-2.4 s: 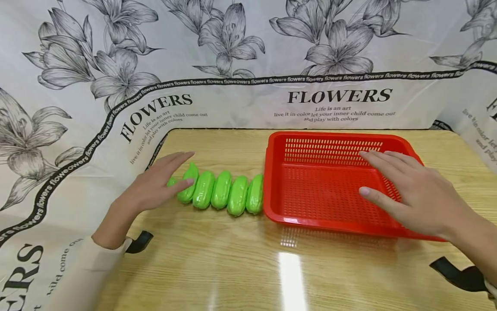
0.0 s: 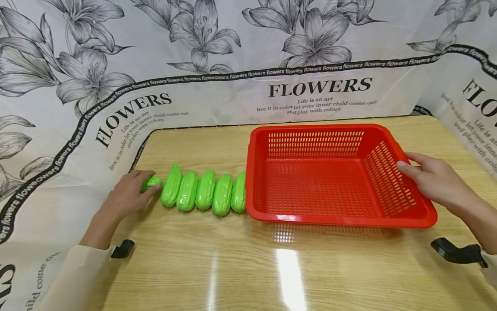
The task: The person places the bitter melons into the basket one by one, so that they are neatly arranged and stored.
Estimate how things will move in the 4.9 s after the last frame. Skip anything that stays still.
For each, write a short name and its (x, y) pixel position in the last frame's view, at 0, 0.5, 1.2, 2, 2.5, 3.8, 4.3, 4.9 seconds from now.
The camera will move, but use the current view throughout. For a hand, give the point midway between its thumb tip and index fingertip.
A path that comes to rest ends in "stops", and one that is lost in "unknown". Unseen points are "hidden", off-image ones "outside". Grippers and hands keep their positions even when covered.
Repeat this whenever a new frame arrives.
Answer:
green bitter melon: (151, 183) (159, 169) (239, 127) (330, 149) (345, 176) (364, 180) stops
left hand: (166, 178) (173, 164) (254, 130) (337, 157) (351, 181) (382, 193) (383, 187) (384, 178)

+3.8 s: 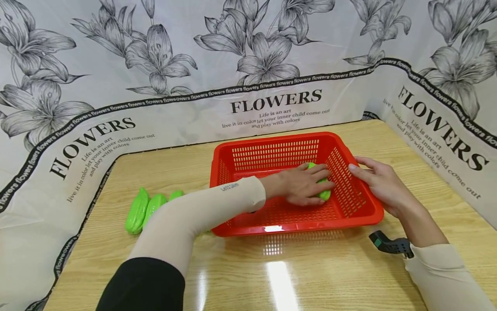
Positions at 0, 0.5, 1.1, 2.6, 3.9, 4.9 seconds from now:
left hand: (338, 192) (338, 187) (338, 179) (212, 109) (142, 190) (148, 201)

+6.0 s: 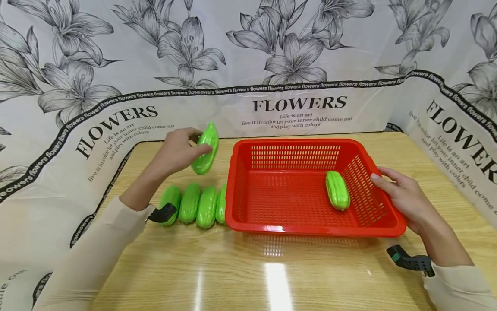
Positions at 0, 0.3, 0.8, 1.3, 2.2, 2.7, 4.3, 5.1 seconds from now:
green bitter melon with pointed tip: (205, 149) (224, 148) (261, 155) (293, 165) (309, 182) (315, 189) (320, 189) (320, 189)
left hand: (216, 143) (236, 142) (273, 150) (302, 164) (322, 175) (329, 180) (336, 173) (318, 144)

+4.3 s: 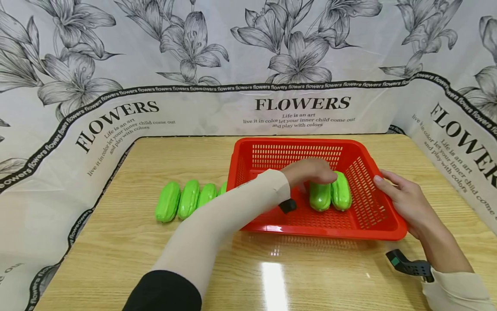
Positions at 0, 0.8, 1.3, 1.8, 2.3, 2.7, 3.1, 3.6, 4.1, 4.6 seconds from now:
green bitter melon: (168, 201) (168, 201) (168, 201) (168, 201) (168, 201) (168, 201) (168, 201) (167, 203) (168, 204) (169, 190)
left hand: (337, 176) (320, 147) (284, 118) (224, 122) (190, 148) (174, 170) (175, 183) (179, 190) (182, 195) (184, 181)

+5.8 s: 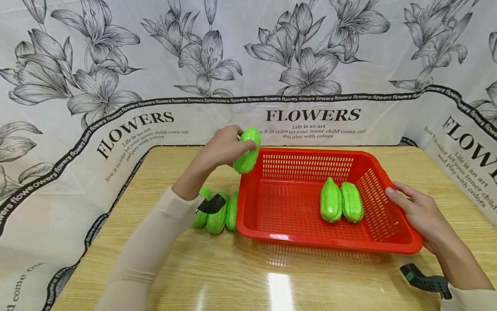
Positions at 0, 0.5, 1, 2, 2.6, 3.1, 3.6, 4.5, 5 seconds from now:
green bitter melon: (247, 150) (268, 149) (288, 159) (301, 186) (307, 198) stops
left hand: (259, 144) (280, 145) (301, 158) (316, 181) (323, 191) (324, 192) (324, 193) (322, 192) (303, 175)

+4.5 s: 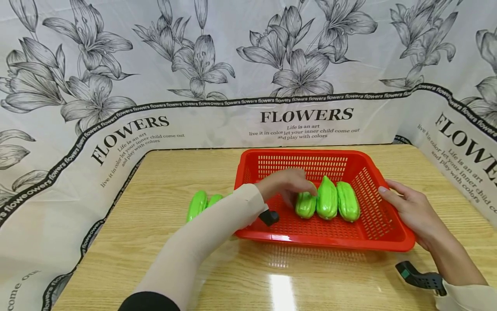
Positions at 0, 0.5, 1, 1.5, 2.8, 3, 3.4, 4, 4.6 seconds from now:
green bitter melon: (196, 206) (196, 206) (196, 206) (196, 206) (196, 206) (192, 209) (193, 210) (194, 205) (198, 187)
left hand: (316, 192) (296, 175) (272, 153) (231, 151) (206, 197) (207, 199) (209, 203) (208, 200) (211, 179)

